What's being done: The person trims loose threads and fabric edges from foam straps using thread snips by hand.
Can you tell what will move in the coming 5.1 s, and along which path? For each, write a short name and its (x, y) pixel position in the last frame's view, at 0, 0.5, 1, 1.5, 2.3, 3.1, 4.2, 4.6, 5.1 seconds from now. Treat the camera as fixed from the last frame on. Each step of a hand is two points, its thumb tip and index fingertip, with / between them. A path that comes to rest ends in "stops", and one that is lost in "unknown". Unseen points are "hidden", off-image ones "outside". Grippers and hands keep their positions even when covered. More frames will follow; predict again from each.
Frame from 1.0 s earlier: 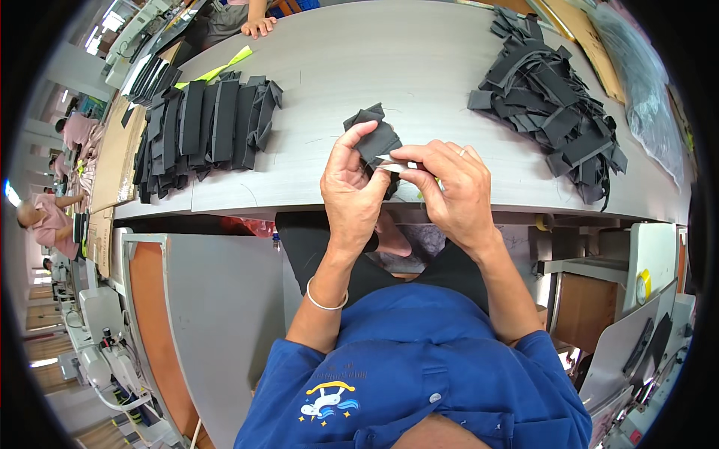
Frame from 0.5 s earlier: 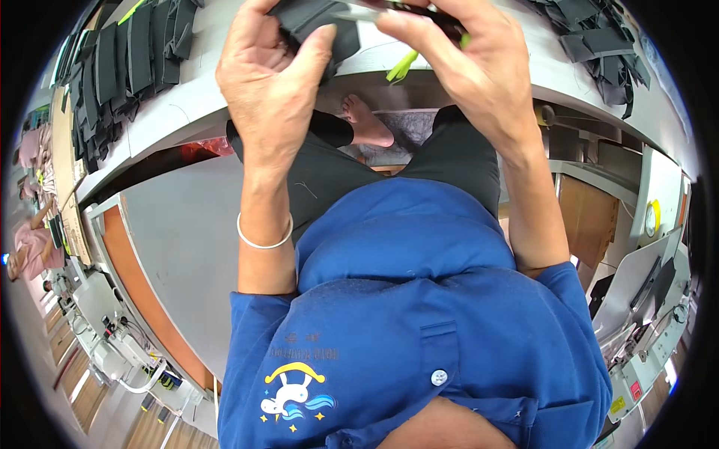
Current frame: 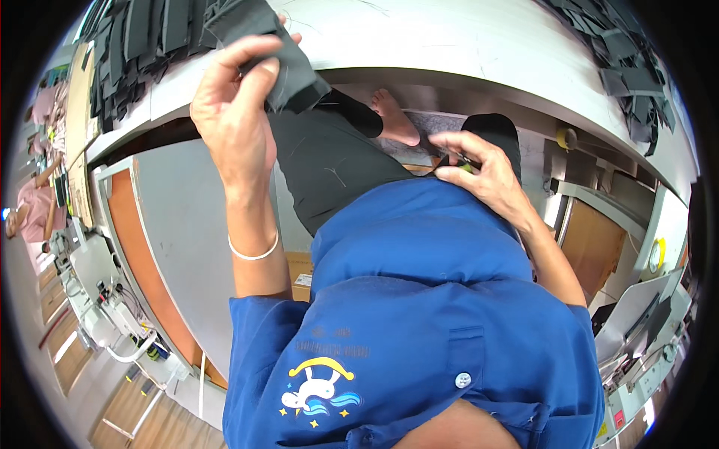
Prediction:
dark gray foam strap: (281, 62) (324, 165) (328, 132) (322, 109) (322, 120) (406, 129) (389, 119) (375, 120) (373, 117)
thread snips with neon yellow ribbon: (458, 159) (467, 168) (445, 134) (441, 130) (435, 125) (441, 63) (473, 17) (462, 43) (458, 38)
left hand: (275, 63)/(276, 40) (374, 208)/(364, 186) (371, 177)/(361, 169) (366, 139)/(361, 133) (339, 138)/(344, 114) (415, 92)/(423, 78) (413, 83)/(416, 53) (401, 83)/(411, 56) (402, 87)/(410, 63)
right hand: (441, 180)/(435, 153) (447, 176)/(455, 173) (440, 134)/(445, 130) (424, 119)/(434, 115) (428, 128)/(429, 130) (424, 68)/(425, 64) (456, 25)/(453, 11) (461, 47)/(455, 34) (457, 41)/(456, 32)

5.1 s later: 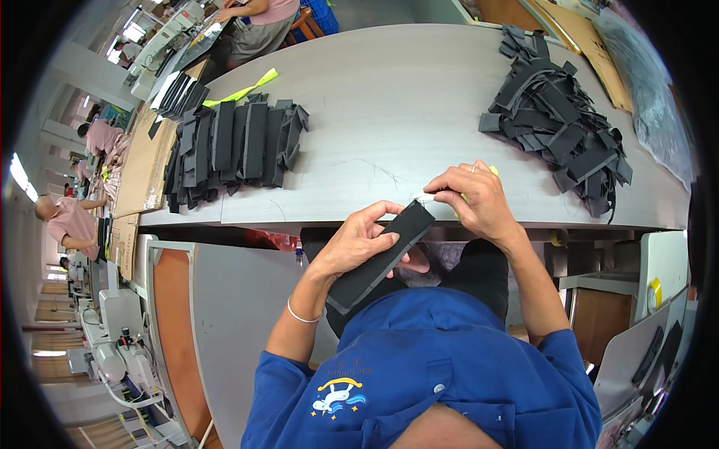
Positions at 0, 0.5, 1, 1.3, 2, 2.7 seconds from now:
dark gray foam strap: (382, 256) (379, 254) (394, 236) (399, 229) (383, 199) (383, 201)
thread snips with neon yellow ribbon: (434, 196) (424, 202) (438, 196) (415, 231) (393, 202) (403, 190)
left hand: (399, 236)/(406, 217) (397, 230)/(401, 213) (403, 220)/(404, 200) (383, 199)/(382, 185) (392, 210)/(372, 182) (392, 213)/(377, 174)
right hand: (433, 199)/(432, 192) (423, 202)/(421, 196) (420, 209)/(420, 191) (408, 225)/(403, 220) (399, 203)/(396, 198) (408, 193)/(403, 189)

